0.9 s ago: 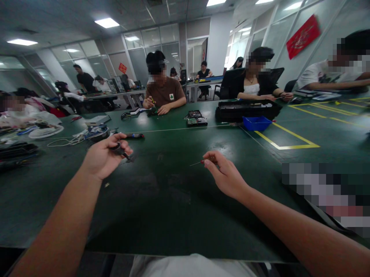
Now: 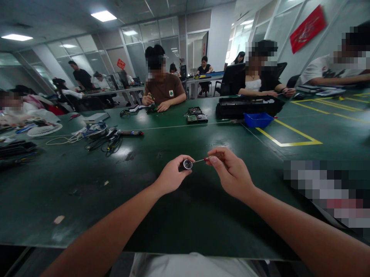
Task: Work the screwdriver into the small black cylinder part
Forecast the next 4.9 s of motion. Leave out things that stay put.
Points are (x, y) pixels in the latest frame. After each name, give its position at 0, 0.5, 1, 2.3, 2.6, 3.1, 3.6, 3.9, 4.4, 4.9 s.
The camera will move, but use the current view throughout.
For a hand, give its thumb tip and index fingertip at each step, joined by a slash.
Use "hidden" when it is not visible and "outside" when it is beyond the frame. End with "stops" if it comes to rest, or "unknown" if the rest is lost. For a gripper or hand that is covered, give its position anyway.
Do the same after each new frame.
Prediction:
right hand: (211, 158)/(208, 154) (211, 155)/(208, 154) (207, 155)/(211, 161) (217, 144)/(215, 150) (212, 152)/(209, 154) (211, 153)/(209, 153) (211, 152)/(208, 158) (211, 155)/(202, 153) (215, 146)/(211, 154) (212, 149)/(208, 155)

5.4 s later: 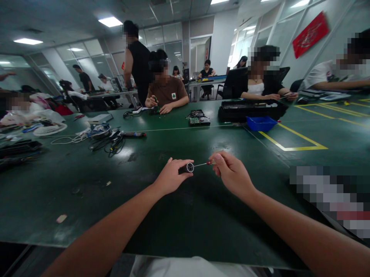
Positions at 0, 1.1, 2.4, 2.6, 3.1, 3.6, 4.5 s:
right hand: (214, 155)/(209, 162) (208, 167)/(205, 164) (213, 154)/(210, 157) (212, 155)/(209, 158) (212, 156)/(208, 157) stops

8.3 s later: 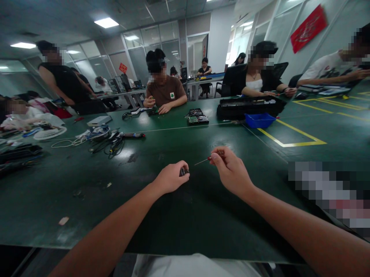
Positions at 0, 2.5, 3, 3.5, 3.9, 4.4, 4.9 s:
small black cylinder part with silver rim: (183, 171) hidden hidden (63, 165) (135, 148) (181, 162) (182, 165)

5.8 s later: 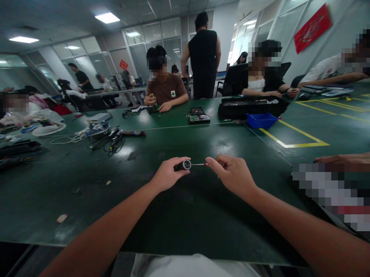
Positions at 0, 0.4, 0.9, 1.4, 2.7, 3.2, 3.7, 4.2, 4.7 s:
right hand: (206, 158)/(215, 173) (206, 164)/(201, 166) (207, 163)/(200, 156) (212, 153)/(209, 156) (209, 158)/(210, 162) (210, 158)/(205, 162) (210, 160)/(205, 156) (210, 160)/(206, 157) (214, 150)/(211, 155)

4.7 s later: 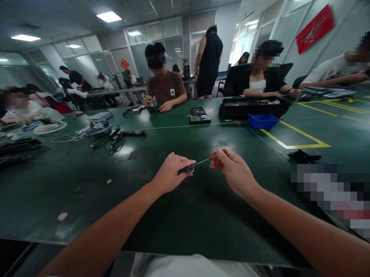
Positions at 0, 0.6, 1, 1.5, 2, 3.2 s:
right hand: (215, 150)/(212, 155) (212, 153)/(209, 156) (214, 153)/(211, 156) (212, 158)/(207, 156) (212, 156)/(207, 159) (217, 149)/(212, 154)

